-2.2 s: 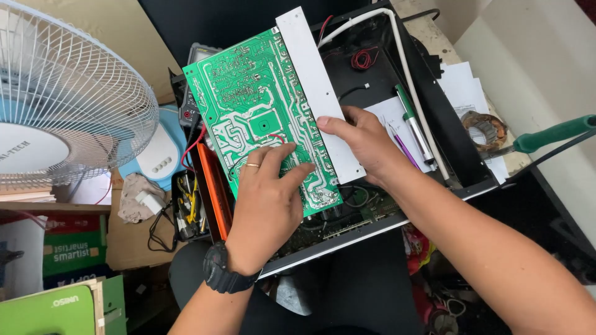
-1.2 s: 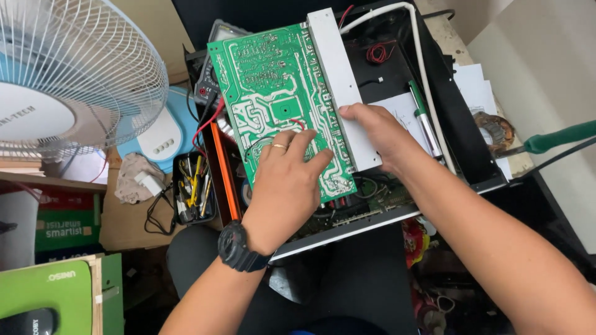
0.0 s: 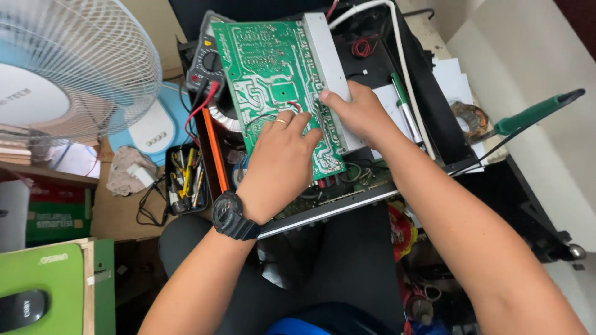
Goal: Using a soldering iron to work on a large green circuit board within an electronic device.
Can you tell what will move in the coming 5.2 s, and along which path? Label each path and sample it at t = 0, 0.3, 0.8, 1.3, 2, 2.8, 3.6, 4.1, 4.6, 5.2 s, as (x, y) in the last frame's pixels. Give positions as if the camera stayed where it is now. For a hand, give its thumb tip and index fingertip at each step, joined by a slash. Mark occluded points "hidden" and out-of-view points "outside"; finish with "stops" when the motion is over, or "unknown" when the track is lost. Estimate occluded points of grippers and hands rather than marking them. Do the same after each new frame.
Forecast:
green circuit board with aluminium heatsink: (291, 95) (289, 97) (306, 89) (301, 91) (294, 102) (288, 100) stops
green-handled soldering iron: (518, 122) (518, 122) (518, 122) (518, 122) (518, 122) (518, 122) (502, 142) (408, 157) (403, 177) (397, 179)
thin silver solder wire: hidden hidden hidden hidden (220, 143) (292, 111) (303, 100) (299, 103) (303, 115) (307, 115)
left hand: (303, 148)/(317, 138) (273, 140)/(292, 125) (233, 153)/(227, 141) (239, 149)/(229, 134) (208, 140)/(217, 142) (289, 114)/(279, 117) (298, 102)/(300, 95) (297, 118)/(297, 112) (301, 130)/(296, 122) (306, 127)/(296, 126)
right hand: (318, 90)/(333, 90) (319, 93)/(336, 85) (324, 96)/(343, 82) (326, 94)/(350, 78) (329, 96)/(324, 79) (549, 166)/(538, 159) (529, 152)/(528, 143) (395, 164)/(413, 153) (402, 170)/(405, 168) (394, 171)/(397, 169)

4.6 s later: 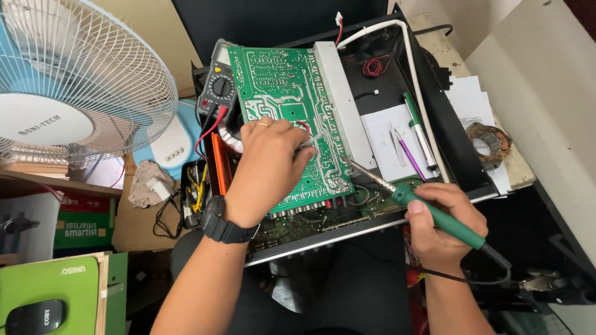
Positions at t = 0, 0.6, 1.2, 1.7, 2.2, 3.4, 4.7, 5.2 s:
green-handled soldering iron: (417, 203) (410, 205) (408, 207) (406, 206) (405, 206) (405, 207) (404, 205) (408, 203)
right hand: (414, 198)/(418, 195) (405, 199)/(410, 196) (405, 200)/(412, 201) (402, 198)/(409, 202) (402, 198)/(409, 201) (401, 201)/(409, 202) (400, 197)/(407, 198) (407, 196)/(412, 196)

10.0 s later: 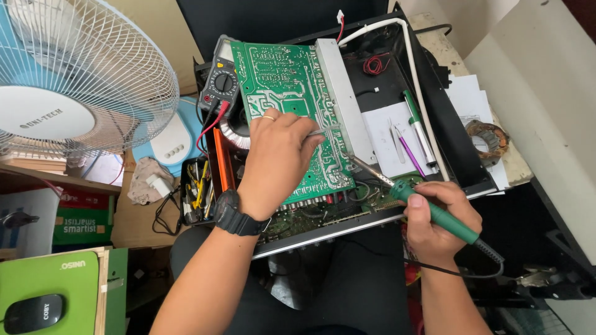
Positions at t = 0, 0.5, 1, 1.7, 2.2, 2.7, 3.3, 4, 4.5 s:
green-handled soldering iron: (415, 198) (409, 186) (419, 181) (417, 194) (410, 191) (406, 188) stops
thin silver solder wire: (319, 132) (316, 120) (320, 123) (315, 127) (320, 132) stops
left hand: (321, 139)/(315, 135) (308, 129)/(312, 125) (311, 136)/(311, 133) (314, 138)/(307, 139) (320, 140)/(316, 139) stops
right hand: (418, 191)/(420, 192) (397, 189)/(416, 180) (408, 183)/(427, 173) (413, 184)/(415, 185) (409, 178)/(412, 180) (405, 176)/(408, 178) stops

